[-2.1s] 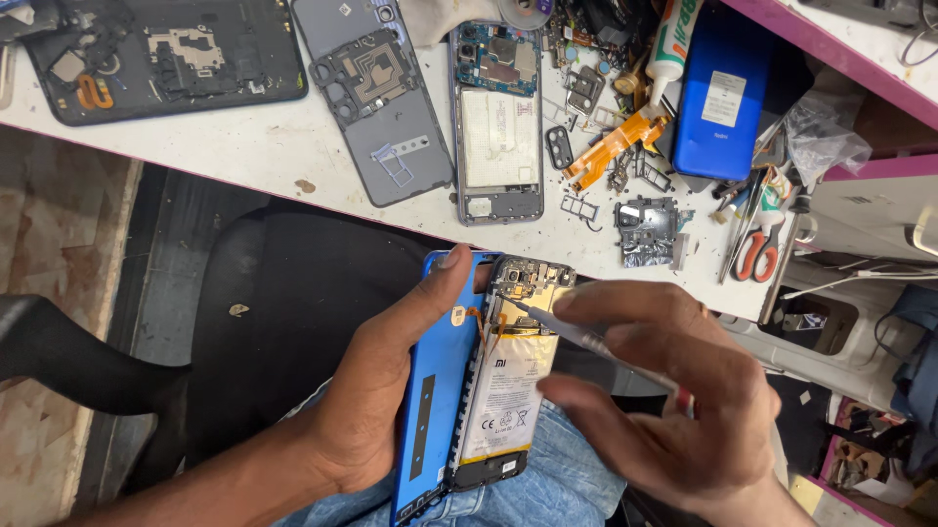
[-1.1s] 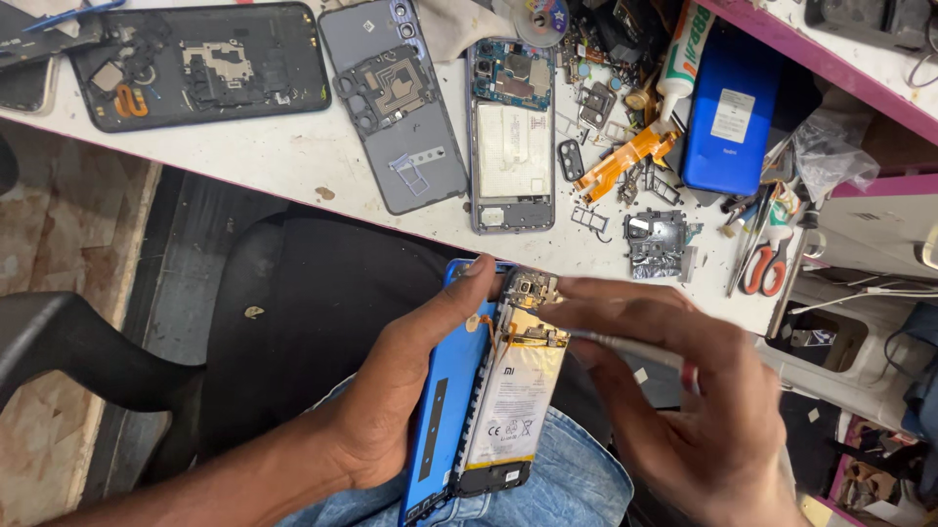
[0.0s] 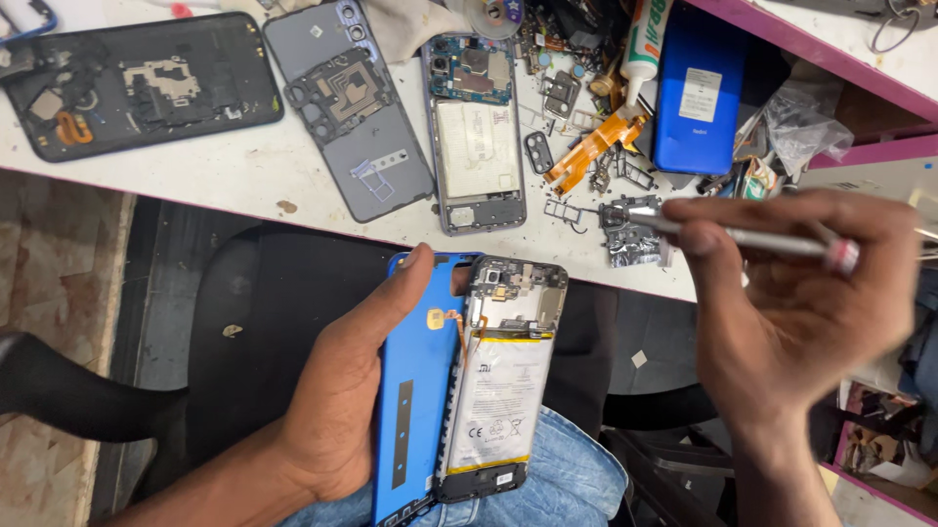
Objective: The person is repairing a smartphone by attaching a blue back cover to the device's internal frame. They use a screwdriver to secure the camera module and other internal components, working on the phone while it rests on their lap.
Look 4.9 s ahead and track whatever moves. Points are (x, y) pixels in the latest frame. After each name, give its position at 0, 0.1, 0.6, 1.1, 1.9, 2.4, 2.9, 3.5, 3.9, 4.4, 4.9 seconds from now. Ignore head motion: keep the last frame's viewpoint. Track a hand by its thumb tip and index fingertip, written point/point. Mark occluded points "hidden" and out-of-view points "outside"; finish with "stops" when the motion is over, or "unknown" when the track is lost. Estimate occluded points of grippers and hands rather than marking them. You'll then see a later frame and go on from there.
opened smartphone with blue back cover: (481, 382) (481, 376) (486, 368) (480, 372) (468, 372) (456, 364) (461, 368) (462, 368) (464, 367) (469, 380) (464, 378)
silver screwdriver with red cap: (736, 236) (724, 210) (637, 186) (632, 178) (643, 183) (655, 263) (591, 285) (590, 287) (589, 322) (574, 352) (560, 358)
left hand: (416, 253)/(506, 281) (416, 249)/(505, 277) (416, 243)/(511, 271) (418, 251)/(503, 278) (409, 245)/(501, 269) (390, 227)/(497, 254) (392, 229)/(494, 252) (391, 235)/(490, 256) (400, 233)/(496, 254) (422, 250)/(511, 269) (426, 250)/(518, 273)
right hand: (721, 203)/(775, 197) (707, 192)/(750, 186) (625, 183)/(650, 176) (619, 174)/(643, 167) (633, 179)/(659, 172) (652, 251)/(679, 251) (597, 278)/(624, 265) (593, 282)/(626, 266) (589, 321)/(619, 312) (516, 333)/(585, 302) (526, 360)/(552, 327)

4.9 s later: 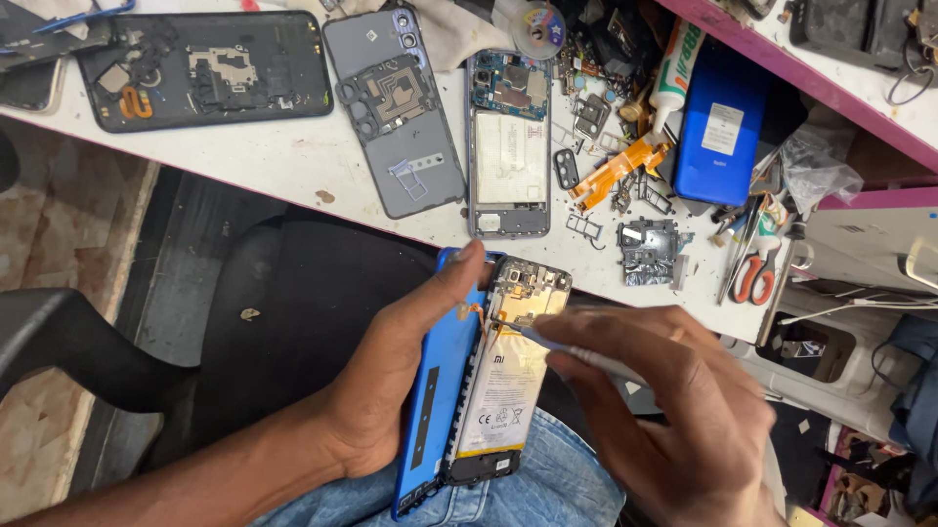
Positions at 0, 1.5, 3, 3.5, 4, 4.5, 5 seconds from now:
opened smartphone with blue back cover: (492, 373) (508, 380) (529, 385) (530, 362) (513, 368) (491, 374) (491, 376)
silver screwdriver with red cap: (594, 359) (629, 345) (750, 230) (722, 253) (692, 277) (661, 302) (683, 316)
black camera and motherboard cover: (648, 252) (648, 252) (648, 252) (670, 246) (677, 245) (548, 322) (588, 303)
left hand: (470, 247)/(549, 279) (445, 236)/(542, 268) (435, 229)/(545, 260) (437, 218)/(543, 247) (429, 227)/(521, 259) (450, 248)/(538, 278) (461, 241)/(549, 271)
right hand: (557, 359)/(591, 327) (584, 340)/(669, 329) (727, 229)/(716, 222) (668, 272)/(683, 220) (690, 262)/(694, 242) (602, 320)/(593, 291) (640, 286)/(628, 271)

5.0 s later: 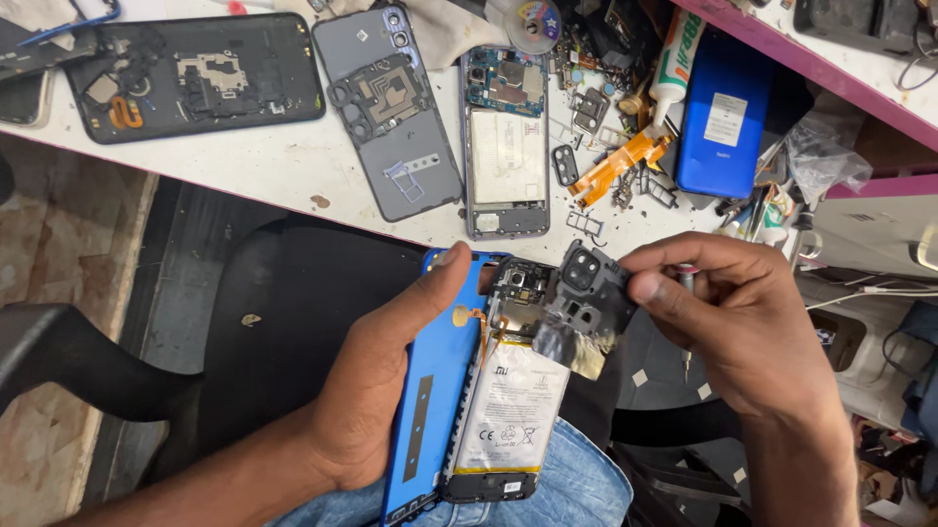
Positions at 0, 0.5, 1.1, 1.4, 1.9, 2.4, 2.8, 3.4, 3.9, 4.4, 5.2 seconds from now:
silver screwdriver with red cap: (686, 315) (678, 390) (722, 323) (729, 302) (719, 289) (730, 290) (705, 296) (708, 307) (677, 321) (696, 314) (693, 309)
black camera and motherboard cover: (586, 307) (804, 341) (876, 185) (858, 189) (783, 181) (752, 197) (727, 198) (579, 315) (545, 321) (568, 323) (568, 319)
small teal circuit board: hidden (697, 356) (776, 234) (771, 242) (707, 240) (660, 239) (630, 239) stops
left hand: (455, 247)/(547, 274) (450, 243)/(536, 268) (449, 250)/(541, 272) (445, 248)/(536, 269) (446, 249)/(537, 275) (445, 252)/(535, 272) (446, 249)/(538, 279) (458, 257)/(544, 286) (461, 258)/(542, 293) (464, 261)/(547, 297) (468, 263)/(551, 301)
right hand: (641, 285)/(629, 270) (766, 305)/(708, 289) (826, 252)/(792, 215) (836, 224)/(799, 223) (795, 193)/(755, 182) (776, 199)/(719, 177) (758, 200)/(717, 198) (622, 302)/(626, 274) (585, 317)/(589, 280) (612, 307)/(613, 278) (609, 299)/(610, 270)

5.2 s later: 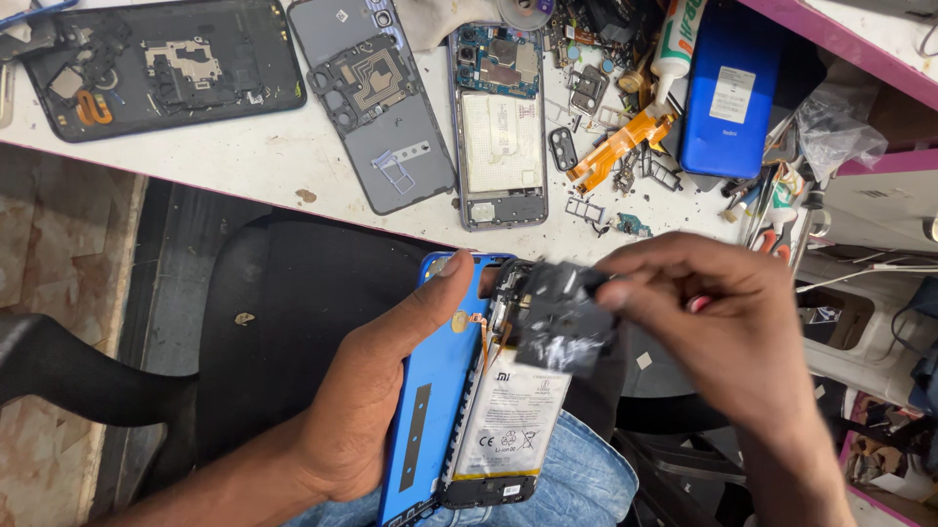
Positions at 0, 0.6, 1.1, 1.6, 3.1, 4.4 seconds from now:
silver screwdriver with red cap: (698, 303) (725, 283) (712, 288) (700, 293) hidden (665, 309)
black camera and motherboard cover: (564, 318) (604, 290) (593, 308) (573, 303) (586, 304) (531, 313)
left hand: (454, 263)/(546, 300) (453, 254)/(549, 282) (450, 259)/(548, 278) (446, 262)/(524, 282) (454, 263)/(547, 274) (449, 258)/(545, 273)
right hand: (608, 293)/(609, 262) (645, 264)/(646, 241) (640, 265)/(622, 254) (629, 279)/(610, 259) (645, 265)/(626, 257) (588, 290)/(579, 271)

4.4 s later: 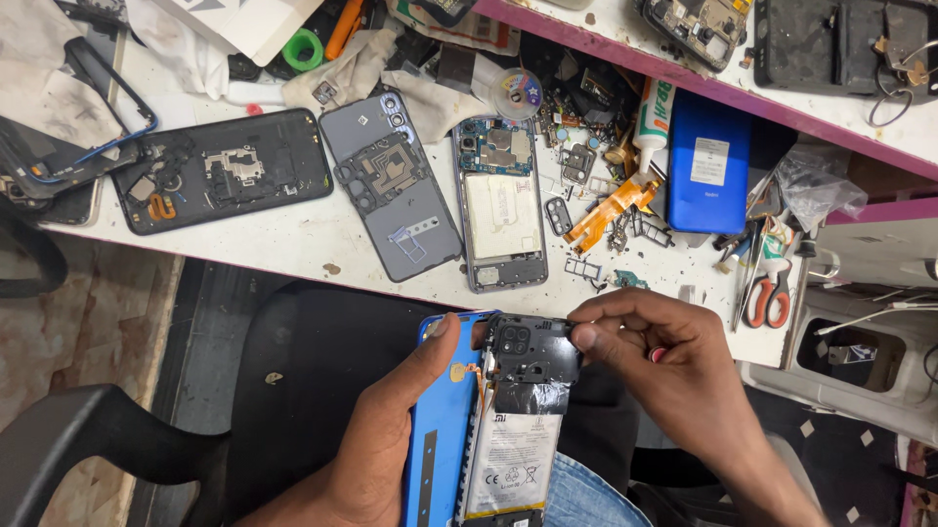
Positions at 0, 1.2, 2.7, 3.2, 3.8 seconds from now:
silver screwdriver with red cap: (658, 354) (643, 362) (657, 367) (653, 365) (640, 365)
left hand: (447, 318)/(536, 327) (448, 327)/(534, 355) (512, 426)/(526, 371) (480, 372)/(522, 361) (486, 367)/(515, 363)
right hand: (585, 339)/(576, 321) (575, 342)/(570, 329) (576, 363)/(581, 340) (573, 366)/(568, 323) (561, 376)/(555, 362)

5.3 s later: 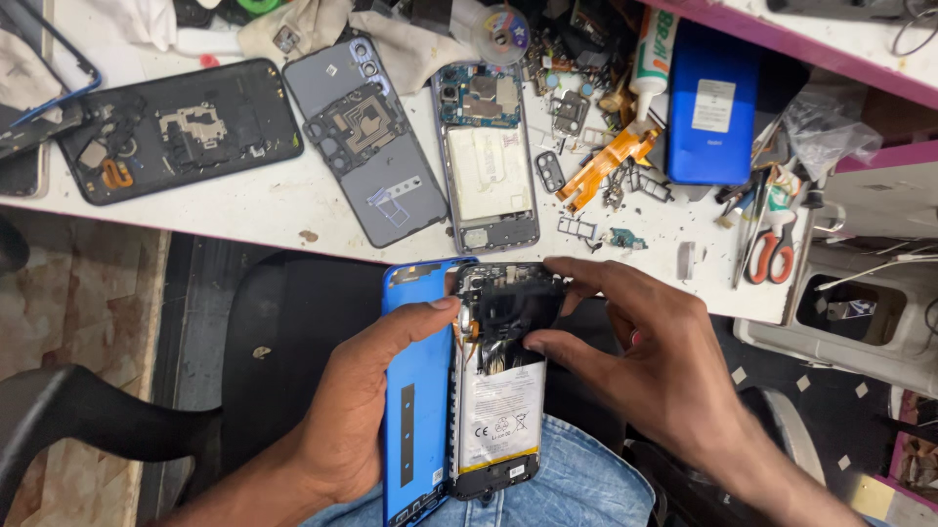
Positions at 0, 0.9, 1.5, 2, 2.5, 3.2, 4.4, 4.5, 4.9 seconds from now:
opened smartphone with blue back cover: (478, 385) (473, 373) (467, 376) (468, 383) (460, 383) (460, 388) (475, 398) stops
silver screwdriver with red cap: (636, 338) (760, 241) (628, 250) (653, 247) (676, 272) (644, 251) (555, 347) (535, 345) (559, 329)
black camera and motherboard cover: (516, 319) (645, 229) stops
left hand: (438, 306)/(502, 315) (420, 297)/(476, 286) (420, 297)/(483, 291) (430, 294)/(502, 302) (428, 294)/(501, 299) (428, 295)/(498, 304) (453, 305)/(512, 324) stops
right hand: (534, 346)/(551, 263) (717, 223)/(715, 227) (678, 223)/(654, 244) (611, 236)/(635, 216) (664, 289)/(674, 264) (618, 260)/(640, 243) (527, 344)/(577, 339) (526, 358)/(561, 355) (540, 348)/(562, 317)

